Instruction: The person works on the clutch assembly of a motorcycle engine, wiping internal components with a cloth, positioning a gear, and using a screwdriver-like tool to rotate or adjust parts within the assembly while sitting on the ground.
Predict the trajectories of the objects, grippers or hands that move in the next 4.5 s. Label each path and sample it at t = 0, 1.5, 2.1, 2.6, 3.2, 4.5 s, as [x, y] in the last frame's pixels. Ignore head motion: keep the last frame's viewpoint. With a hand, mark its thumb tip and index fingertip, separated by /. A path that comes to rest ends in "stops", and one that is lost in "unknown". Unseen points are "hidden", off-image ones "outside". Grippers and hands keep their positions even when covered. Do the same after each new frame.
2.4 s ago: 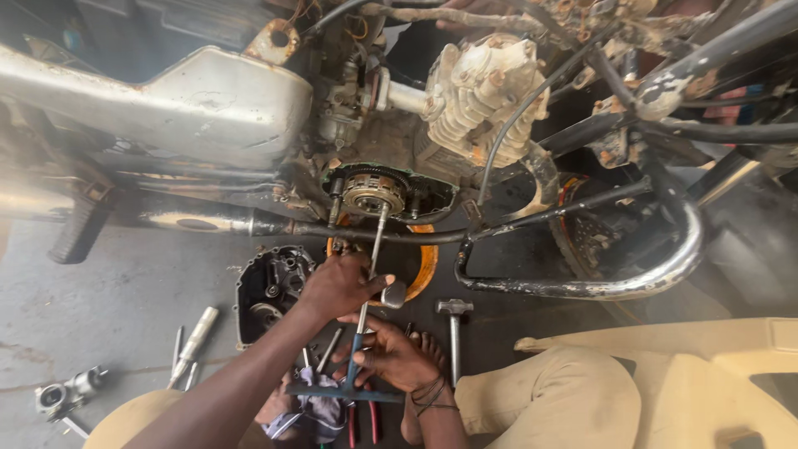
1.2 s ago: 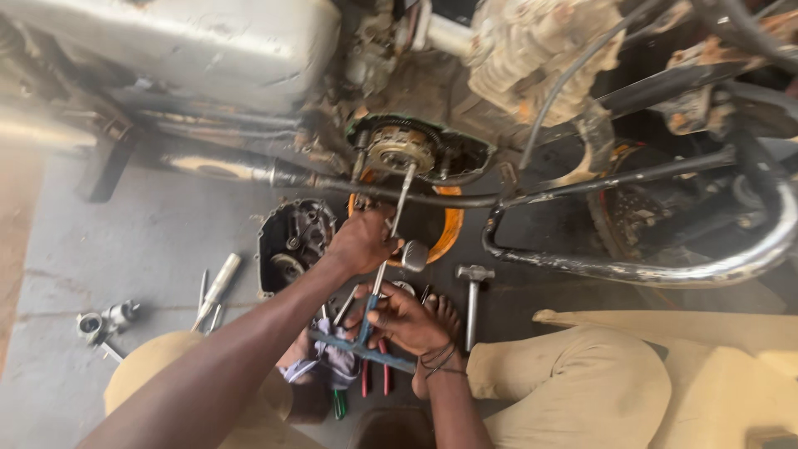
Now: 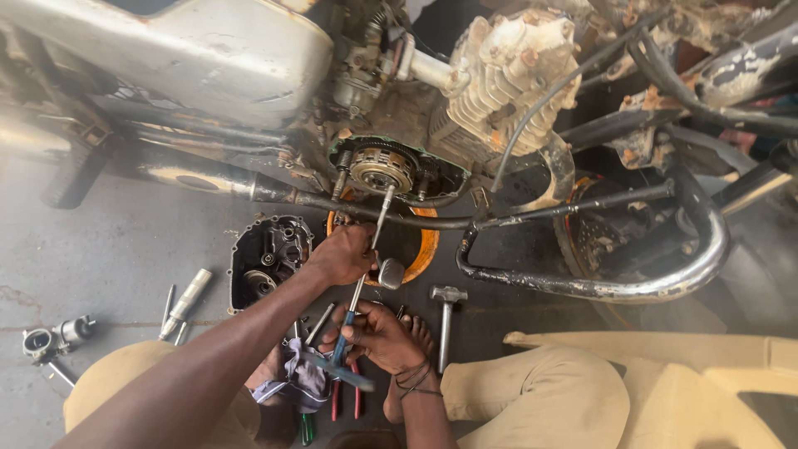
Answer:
right hand: [346, 330]/[338, 313] [356, 320]/[343, 308] [355, 320]/[344, 307] [353, 322]/[342, 311] [348, 326]/[344, 312] [359, 318]/[347, 310]

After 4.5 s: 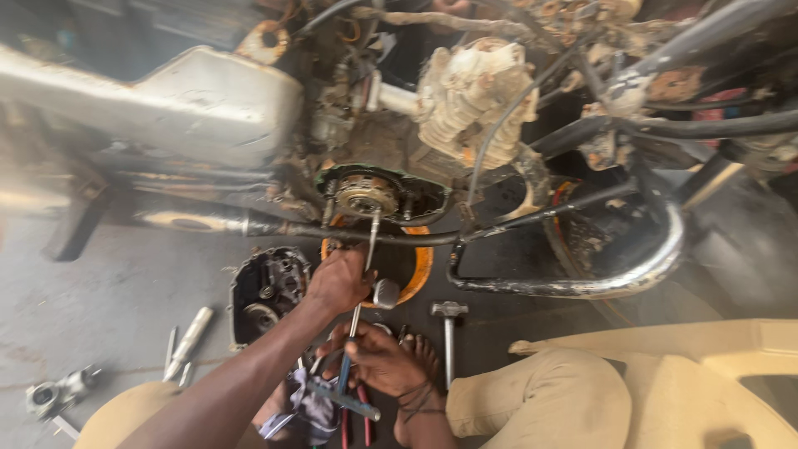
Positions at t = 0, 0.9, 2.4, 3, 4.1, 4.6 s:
left hand: [374, 275]/[361, 256] [371, 275]/[362, 255] [371, 272]/[362, 254] [368, 270]/[367, 246] [376, 266]/[372, 252] [378, 262]/[373, 243]
right hand: [353, 346]/[341, 338] [344, 358]/[341, 349] [345, 356]/[333, 345] [352, 353]/[347, 334] [350, 362]/[344, 359] [346, 357]/[333, 345]

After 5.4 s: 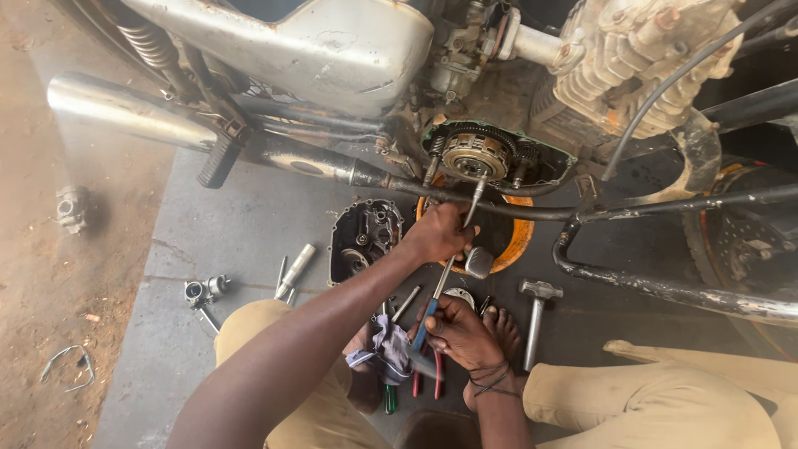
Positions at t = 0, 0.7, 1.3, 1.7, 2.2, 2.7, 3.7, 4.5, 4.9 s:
left hand: [474, 232]/[470, 221] [469, 233]/[459, 215] [469, 231]/[462, 210] [468, 231]/[457, 217] stops
right hand: [425, 317]/[421, 318] [432, 310]/[418, 308] [426, 311]/[418, 302] [423, 316]/[418, 310] [426, 310]/[417, 305] [432, 315]/[420, 304] [437, 312]/[423, 303] [421, 318]/[411, 311] [430, 314]/[415, 305]

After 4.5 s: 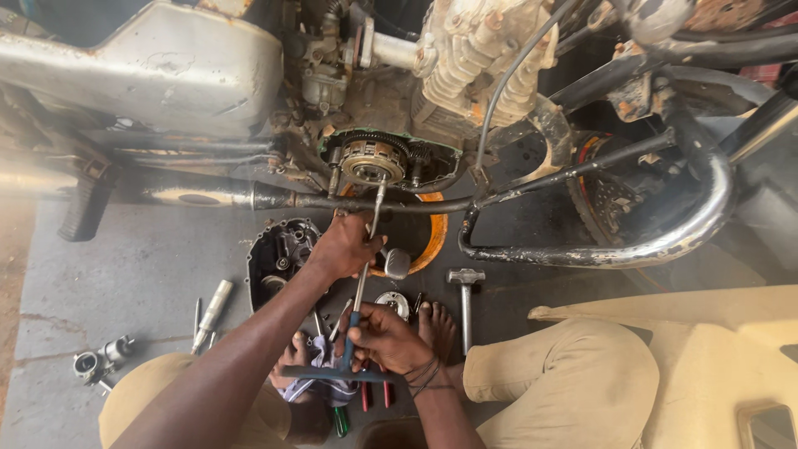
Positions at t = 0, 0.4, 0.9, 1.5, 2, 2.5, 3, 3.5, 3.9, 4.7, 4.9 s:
T-handle socket wrench with blue handle: [362, 284] [365, 284] [374, 284] [384, 281] [374, 280] [367, 281] [377, 280] [379, 281] [379, 286] [368, 288] [370, 288]
left hand: [383, 241]/[375, 230] [384, 237]/[374, 226] [389, 242]/[373, 228] [390, 236]/[379, 220] [386, 236]/[377, 219] [382, 233]/[377, 213] [396, 231]/[384, 212] [397, 232]/[384, 215] [390, 240]/[379, 209] [380, 245]/[371, 201] [380, 248]/[373, 205]
right hand: [352, 331]/[343, 326] [359, 325]/[344, 319] [361, 328]/[349, 319] [377, 327]/[363, 317] [363, 329]/[359, 325] [360, 330]/[352, 326] [370, 328]/[355, 323] [371, 320]/[357, 309] [368, 328]/[361, 328] [358, 329]/[347, 332] [360, 334]/[345, 334]

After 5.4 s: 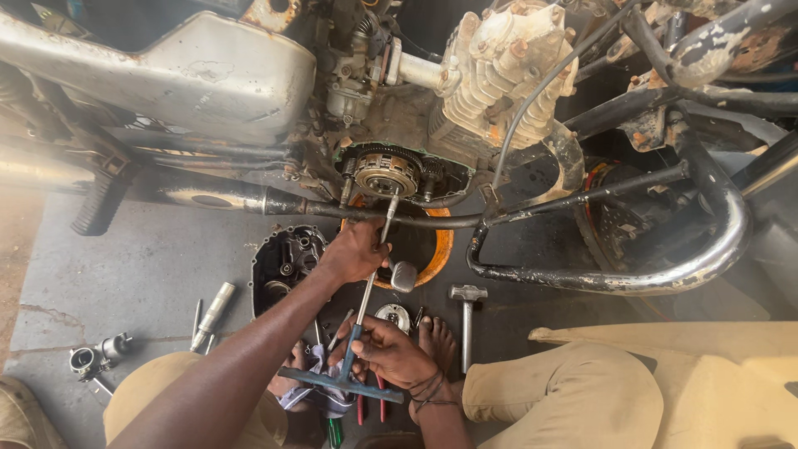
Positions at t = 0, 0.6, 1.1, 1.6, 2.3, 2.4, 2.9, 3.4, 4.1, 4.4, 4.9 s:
left hand: [387, 250]/[381, 236] [387, 253]/[386, 226] [386, 248]/[386, 233] [390, 245]/[389, 235] [395, 230]/[384, 215] [390, 216]/[383, 197] [397, 198]/[390, 191] [401, 201]/[391, 193] [401, 201]/[388, 197] [402, 203]/[392, 196] [404, 202]/[391, 190]
right hand: [356, 342]/[346, 336] [359, 345]/[349, 338] [357, 340]/[345, 333] [354, 334]/[346, 332] [354, 338]/[343, 331] [355, 338]/[349, 333] [354, 345]/[343, 334] [359, 346]/[338, 321] [363, 339]/[347, 321] [361, 340]/[351, 324] [366, 339]/[353, 317]

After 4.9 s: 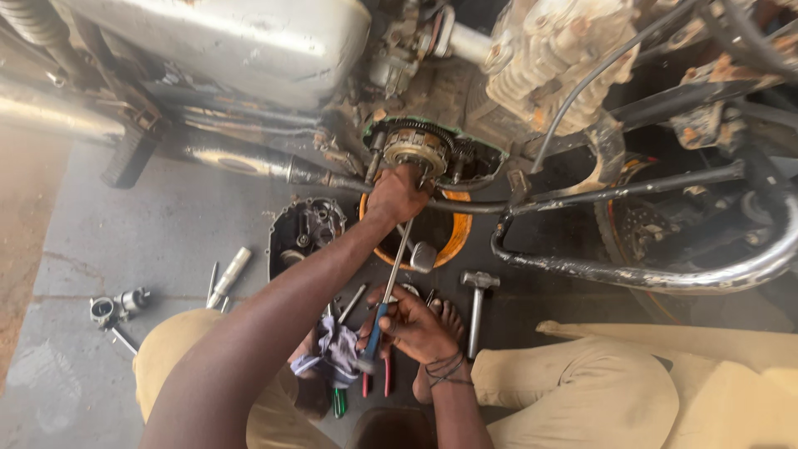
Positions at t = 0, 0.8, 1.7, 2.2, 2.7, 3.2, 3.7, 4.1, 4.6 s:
T-handle socket wrench with blue handle: [394, 271] [394, 272] [386, 271] [383, 269] [381, 271] [390, 259] [376, 249] [377, 246] [390, 255]
left hand: [431, 186]/[417, 174] [435, 191]/[417, 185] [427, 186]/[420, 181] [334, 202]/[334, 195] [348, 191]/[348, 182] [409, 207]/[392, 199] [399, 194]/[378, 183] [399, 192]/[375, 186] [407, 197]/[394, 183]
right hand: [385, 319]/[371, 296] [380, 322]/[374, 305] [365, 304]/[359, 304] [368, 300]/[363, 312] [367, 300]/[364, 311] [376, 294]/[360, 289] [358, 320]/[361, 291] [346, 322]/[358, 284] [386, 290]/[364, 290]

